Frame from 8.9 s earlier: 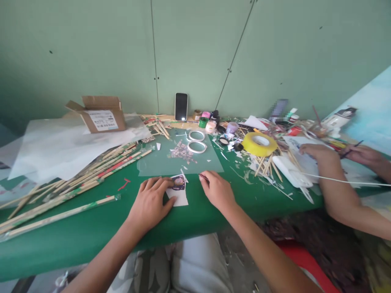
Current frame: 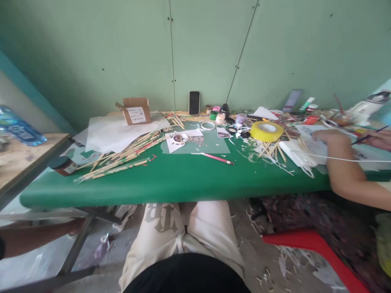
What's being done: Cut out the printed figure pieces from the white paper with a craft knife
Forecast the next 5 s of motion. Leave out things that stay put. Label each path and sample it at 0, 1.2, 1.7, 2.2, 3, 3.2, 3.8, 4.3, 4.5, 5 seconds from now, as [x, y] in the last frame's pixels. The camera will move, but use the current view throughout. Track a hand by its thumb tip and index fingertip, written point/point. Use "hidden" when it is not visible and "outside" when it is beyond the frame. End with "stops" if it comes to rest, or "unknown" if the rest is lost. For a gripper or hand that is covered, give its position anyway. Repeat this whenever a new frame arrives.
paper piece with purple printed figure: [224, 133] [224, 133] [224, 133] [219, 134] [187, 155] [189, 167] [189, 170] stops
red craft knife: [218, 159] [218, 159] [218, 159] [218, 159] [218, 159] [214, 158] [199, 172] [198, 174] [195, 174] hidden

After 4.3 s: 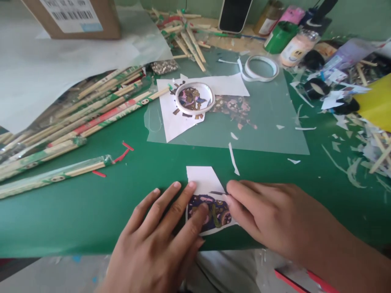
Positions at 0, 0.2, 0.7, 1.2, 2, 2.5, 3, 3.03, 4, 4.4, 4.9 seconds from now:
paper piece with purple printed figure: [208, 202] [208, 203] [205, 202] [206, 202] [208, 203] [207, 203] [207, 202] [207, 202] [211, 203] [217, 211] [218, 227]
red craft knife: [222, 194] [216, 193] hidden hidden hidden hidden hidden hidden hidden [267, 204] [236, 185]
left hand: [202, 237]/[208, 210] [201, 234]/[208, 205] [201, 237]/[208, 206] [202, 234]/[209, 204] [200, 234]/[208, 206] [202, 233]/[208, 206] [203, 233]/[208, 203] [202, 233]/[208, 203] [201, 231]/[211, 207] [198, 236]/[214, 214] [200, 252]/[214, 231]
right hand: [232, 197]/[240, 211] [231, 197]/[230, 208] [223, 196]/[217, 201] [224, 195]/[222, 202] [233, 199]/[232, 210] [239, 206]/[239, 219] [236, 211]/[239, 224] [236, 210]/[239, 223] [247, 208]/[250, 222] [250, 209]/[261, 219] [223, 194]/[223, 177]

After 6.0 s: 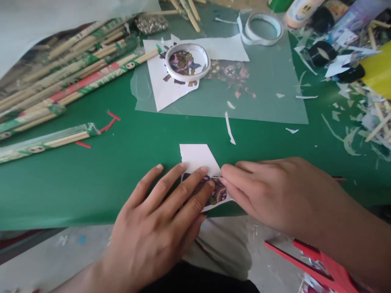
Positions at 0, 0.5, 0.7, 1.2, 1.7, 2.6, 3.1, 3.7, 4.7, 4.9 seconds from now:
paper piece with purple printed figure: [203, 176] [202, 176] [202, 175] [202, 175] [203, 175] [202, 183] [193, 174] stops
red craft knife: hidden hidden hidden hidden hidden [241, 176] [211, 204] [211, 188] [208, 188] [208, 188]
left hand: [202, 210]/[214, 186] [200, 210]/[214, 187] [202, 211]/[214, 187] [202, 210]/[214, 187] [202, 210]/[214, 186] [187, 202]/[212, 195] [178, 220]/[194, 198] [179, 216]/[194, 197] stops
right hand: [234, 179]/[244, 192] [230, 180]/[241, 192] [233, 180]/[240, 193] [238, 182]/[240, 193] [241, 182]/[244, 194] [246, 180]/[245, 184] [221, 205]/[211, 185] [224, 189]/[235, 206] [228, 192]/[229, 207] [224, 193]/[230, 208]

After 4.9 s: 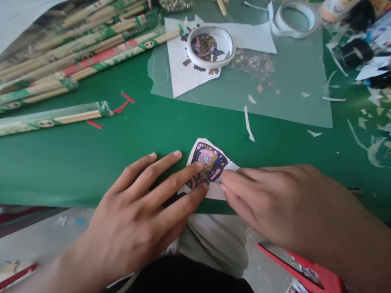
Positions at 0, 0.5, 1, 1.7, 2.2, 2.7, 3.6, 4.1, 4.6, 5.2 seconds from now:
paper piece with purple printed figure: [209, 168] [208, 169] [209, 180] [208, 177] [210, 222] hidden hidden [204, 210] [198, 169] [197, 169]
red craft knife: [219, 182] [217, 182] [234, 203] [231, 208] [266, 292] hidden hidden hidden [218, 176] [216, 178]
left hand: [190, 206]/[205, 190] [190, 205]/[204, 190] [187, 198]/[197, 195] [184, 193]/[196, 193] unknown
right hand: [237, 189]/[242, 205] [249, 194]/[242, 203] [231, 199]/[223, 196] [230, 196]/[218, 204] [266, 230]/[237, 166] unknown

